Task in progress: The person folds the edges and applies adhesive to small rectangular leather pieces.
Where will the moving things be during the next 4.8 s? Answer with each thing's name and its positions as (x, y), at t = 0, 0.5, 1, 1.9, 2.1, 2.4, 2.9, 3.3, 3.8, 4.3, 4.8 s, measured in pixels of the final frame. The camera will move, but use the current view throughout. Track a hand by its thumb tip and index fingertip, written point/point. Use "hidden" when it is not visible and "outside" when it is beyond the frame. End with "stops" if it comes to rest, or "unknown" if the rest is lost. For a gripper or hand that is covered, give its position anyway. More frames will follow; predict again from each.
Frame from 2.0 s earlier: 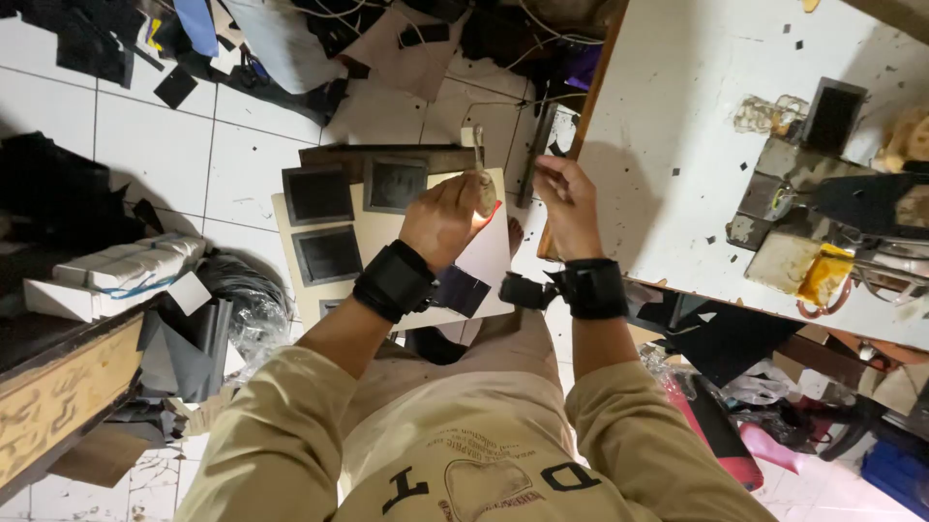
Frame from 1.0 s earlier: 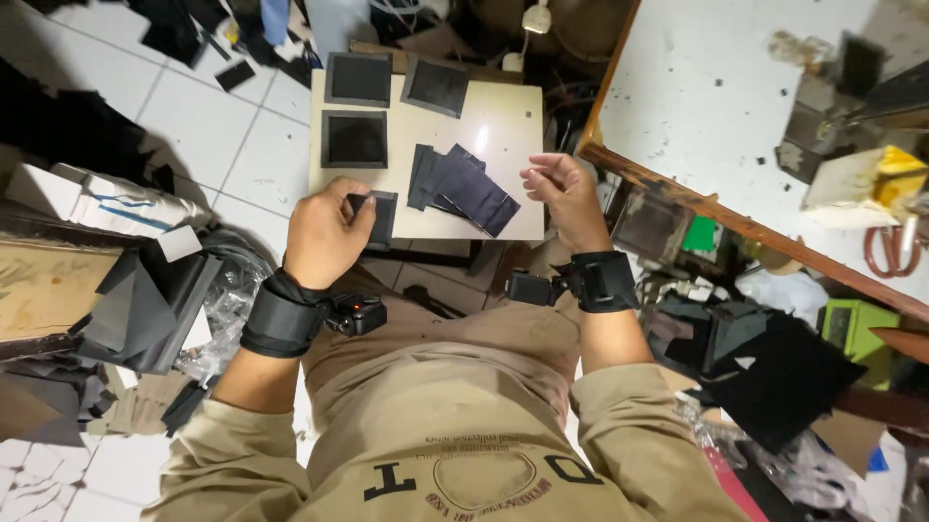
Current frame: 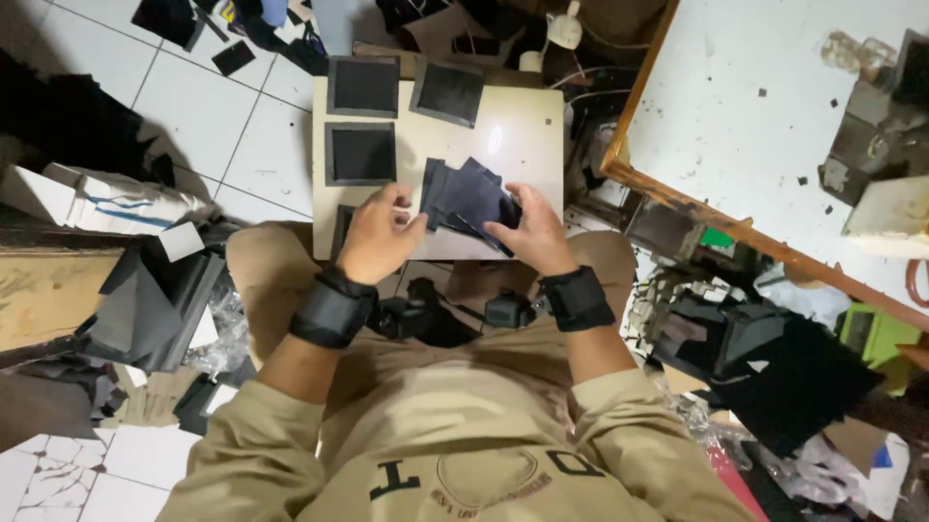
square black leather panel with grey edges: (351, 232) (351, 232) (351, 232) (351, 232) (351, 232) (388, 245) (382, 238) (410, 228) (457, 237) (466, 236) (466, 234)
notched dark leather piece: hidden hidden (499, 192) (469, 217) (468, 222) (467, 217) (461, 218) (464, 202) stops
pile of dark leather pieces: (469, 200) (469, 201) (483, 169) (521, 142) stops
left hand: (423, 217)/(409, 194) (456, 208)/(427, 182) (470, 165)/(461, 154) (369, 184)/(359, 160) (384, 253)/(377, 225) (405, 293)/(406, 250) (403, 266)/(411, 251) (399, 240)/(400, 227) (435, 216)/(431, 208) (436, 217)/(436, 223) (436, 214)/(433, 222)
right hand: (488, 225)/(510, 184) (485, 240)/(497, 185) (489, 211)/(520, 170) (457, 239)/(487, 205) (457, 236)/(488, 213) (488, 217)/(497, 197) (470, 224)/(469, 181) (491, 205)/(495, 185) (500, 212)/(493, 217) (496, 217)/(500, 218) (495, 215)/(495, 212)

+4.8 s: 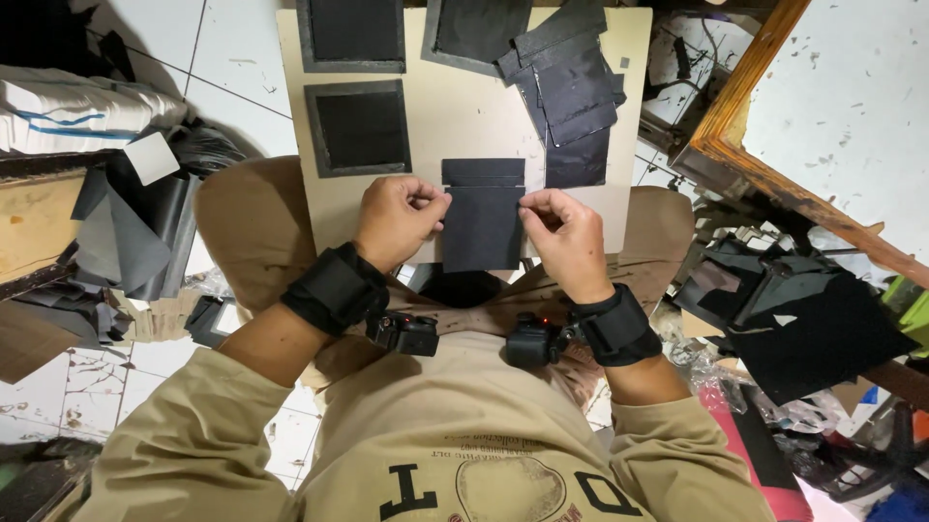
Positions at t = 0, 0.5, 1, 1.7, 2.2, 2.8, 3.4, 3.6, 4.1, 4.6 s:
left hand: (447, 197)/(443, 205) (448, 195)/(443, 203) (450, 197)/(443, 205) (450, 192)/(443, 201) (447, 195)/(439, 203) (449, 196)/(441, 204) (430, 216)/(423, 206) (438, 238)/(452, 202) (439, 241)/(454, 193) (440, 240)/(455, 195)

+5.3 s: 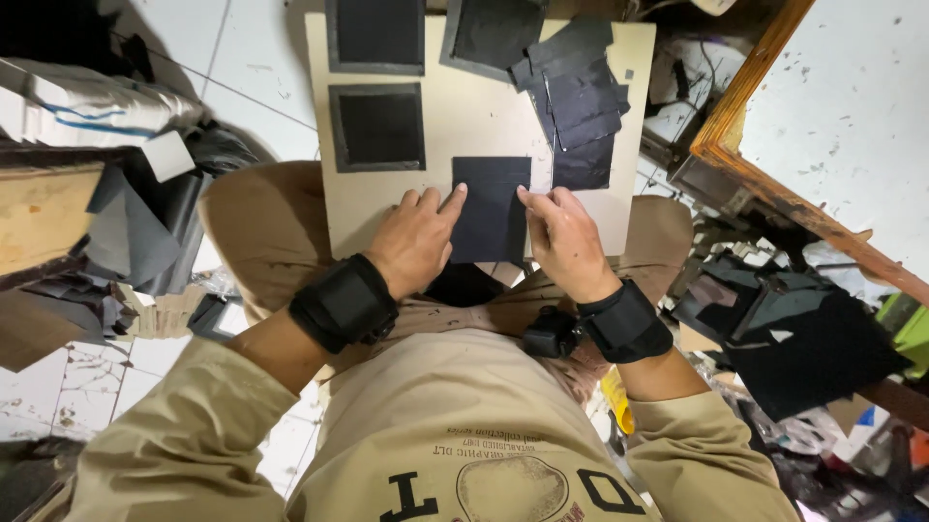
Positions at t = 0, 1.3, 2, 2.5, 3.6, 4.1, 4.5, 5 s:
square black leather panel with grey edges: (488, 222) (498, 264) (504, 251) (497, 264) (499, 282) (503, 250) (506, 248) (481, 231)
notched dark leather piece: (491, 171) (500, 203) (511, 192) (491, 205) (484, 222) (506, 193) (510, 190) (485, 180)
left hand: (442, 244)/(461, 187) (462, 225)/(455, 182) (469, 219)/(469, 212) (468, 234)/(464, 210) (486, 238)/(493, 230) (452, 217)/(455, 201) (461, 214)/(463, 201) (429, 234)/(433, 200)
right hand: (531, 213)/(520, 190) (545, 236)/(541, 229) (556, 221)/(548, 210) (541, 224)/(536, 220) (534, 227)/(532, 229) (543, 223)/(544, 221) (550, 218)/(549, 216) (536, 231)/(539, 204)

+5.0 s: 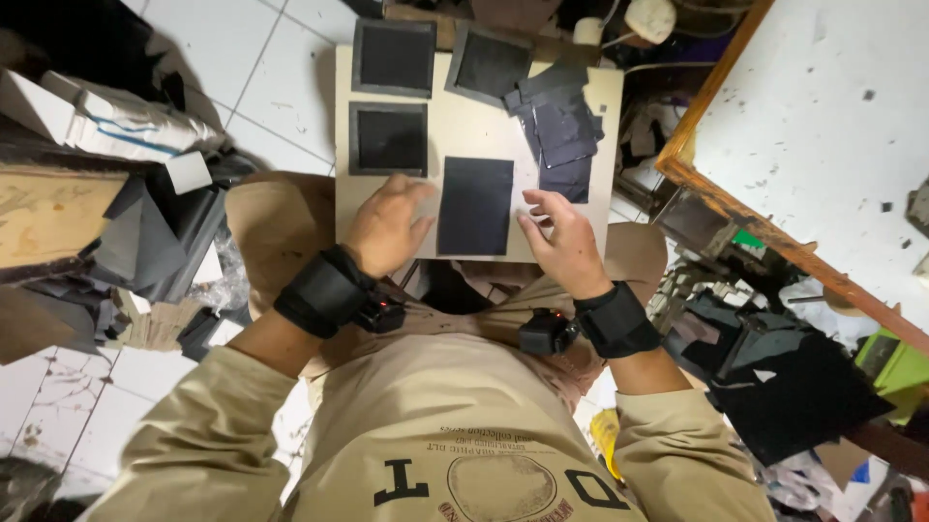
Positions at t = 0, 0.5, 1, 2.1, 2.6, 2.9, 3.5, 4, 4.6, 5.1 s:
square black leather panel with grey edges: (473, 218) (473, 208) (478, 204) (486, 206) (488, 207) (488, 208) (491, 206) (479, 200) stops
notched dark leather piece: (478, 171) (476, 160) (479, 157) (484, 154) (485, 154) (485, 159) (485, 156) (487, 152) (485, 150) (481, 145)
left hand: (427, 219)/(432, 188) (439, 218)/(455, 179) (450, 215)/(460, 176) (468, 211)/(488, 172) (469, 208)/(489, 171) (471, 206)/(489, 169) (476, 203)/(493, 166) (422, 211)/(440, 179) (454, 184)/(452, 179) (446, 226)/(453, 162)
right hand: (521, 216)/(524, 193) (510, 215)/(501, 177) (512, 209)/(502, 174) (509, 207)/(498, 169) (513, 210)/(499, 176) (523, 195)/(513, 166) (520, 195)/(505, 163) (519, 204)/(512, 167) (496, 201)/(499, 170) (496, 224)/(500, 163)

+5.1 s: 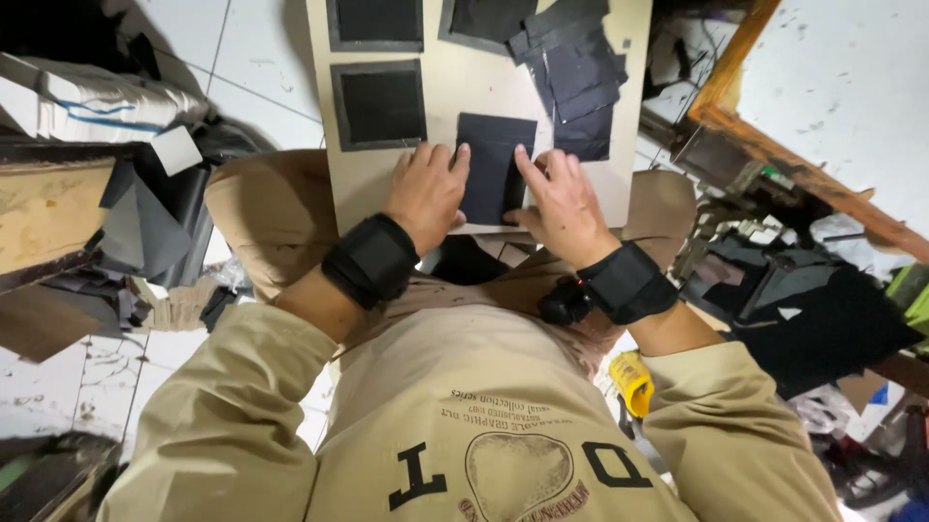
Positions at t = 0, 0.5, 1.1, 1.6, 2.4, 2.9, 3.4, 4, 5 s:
square black leather panel with grey edges: (491, 184) (500, 203) (528, 225) (524, 225) (514, 217) (491, 187) (493, 187) (502, 172) (512, 227)
notched dark leather piece: (496, 129) (508, 144) (543, 156) (537, 162) (523, 151) (486, 133) (484, 135) (492, 126) (512, 174)
left hand: (458, 219)/(464, 147) (478, 167)/(471, 151) (481, 168)/(487, 156) (466, 163)/(471, 157) (475, 173)/(466, 130) (463, 208)/(467, 152) (462, 214)/(464, 160) (482, 210)/(471, 139) (469, 196)/(460, 130)
right hand: (514, 217)/(518, 150) (520, 211)/(532, 171) (567, 178)/(562, 178) (569, 175)/(560, 177) (549, 171)/(543, 168) (524, 187)/(521, 146) (524, 183)/(514, 150) (504, 207)/(519, 133) (520, 214)/(542, 156)

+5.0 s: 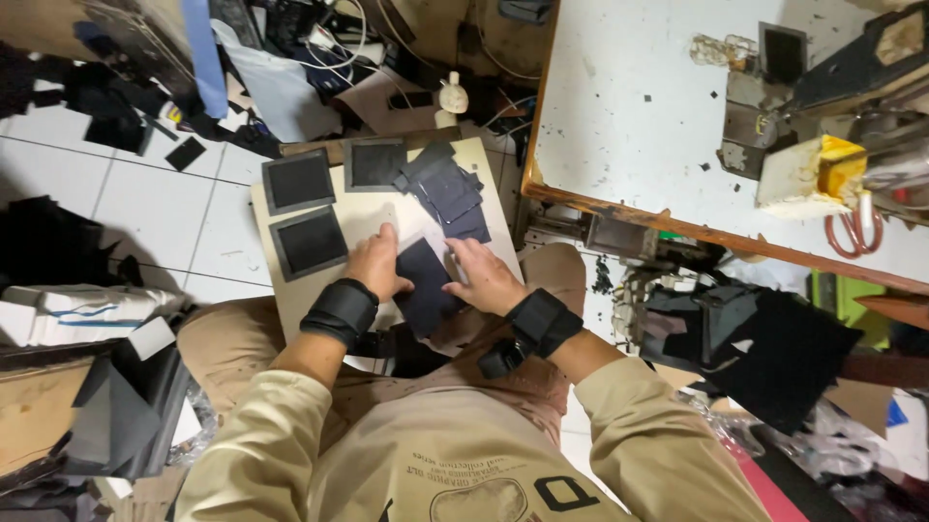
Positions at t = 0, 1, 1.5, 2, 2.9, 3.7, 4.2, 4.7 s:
square black leather panel with grey edges: (428, 294) (586, 159) stops
notched dark leather piece: (415, 257) (579, 122) stops
square black leather panel with grey edges: (309, 242) (309, 242) (315, 241) (323, 241) (339, 268) (388, 264) (381, 272) (372, 284)
notched dark leather piece: hidden (446, 193) (450, 187) (431, 223) (400, 277) stops
left hand: (407, 291)/(383, 244) (337, 241)/(274, 220) (339, 248)/(275, 232) (341, 249)/(284, 239) (350, 264)/(330, 218) (308, 389)/(254, 330) (359, 477)/(316, 387) (362, 465)/(331, 384)
right hand: (447, 289)/(446, 240) (470, 216)/(480, 180) (454, 216)/(471, 169) (450, 232)/(449, 220) (406, 268)/(389, 208) (422, 254)/(422, 243) (422, 256)/(423, 246) (415, 261)/(415, 250)

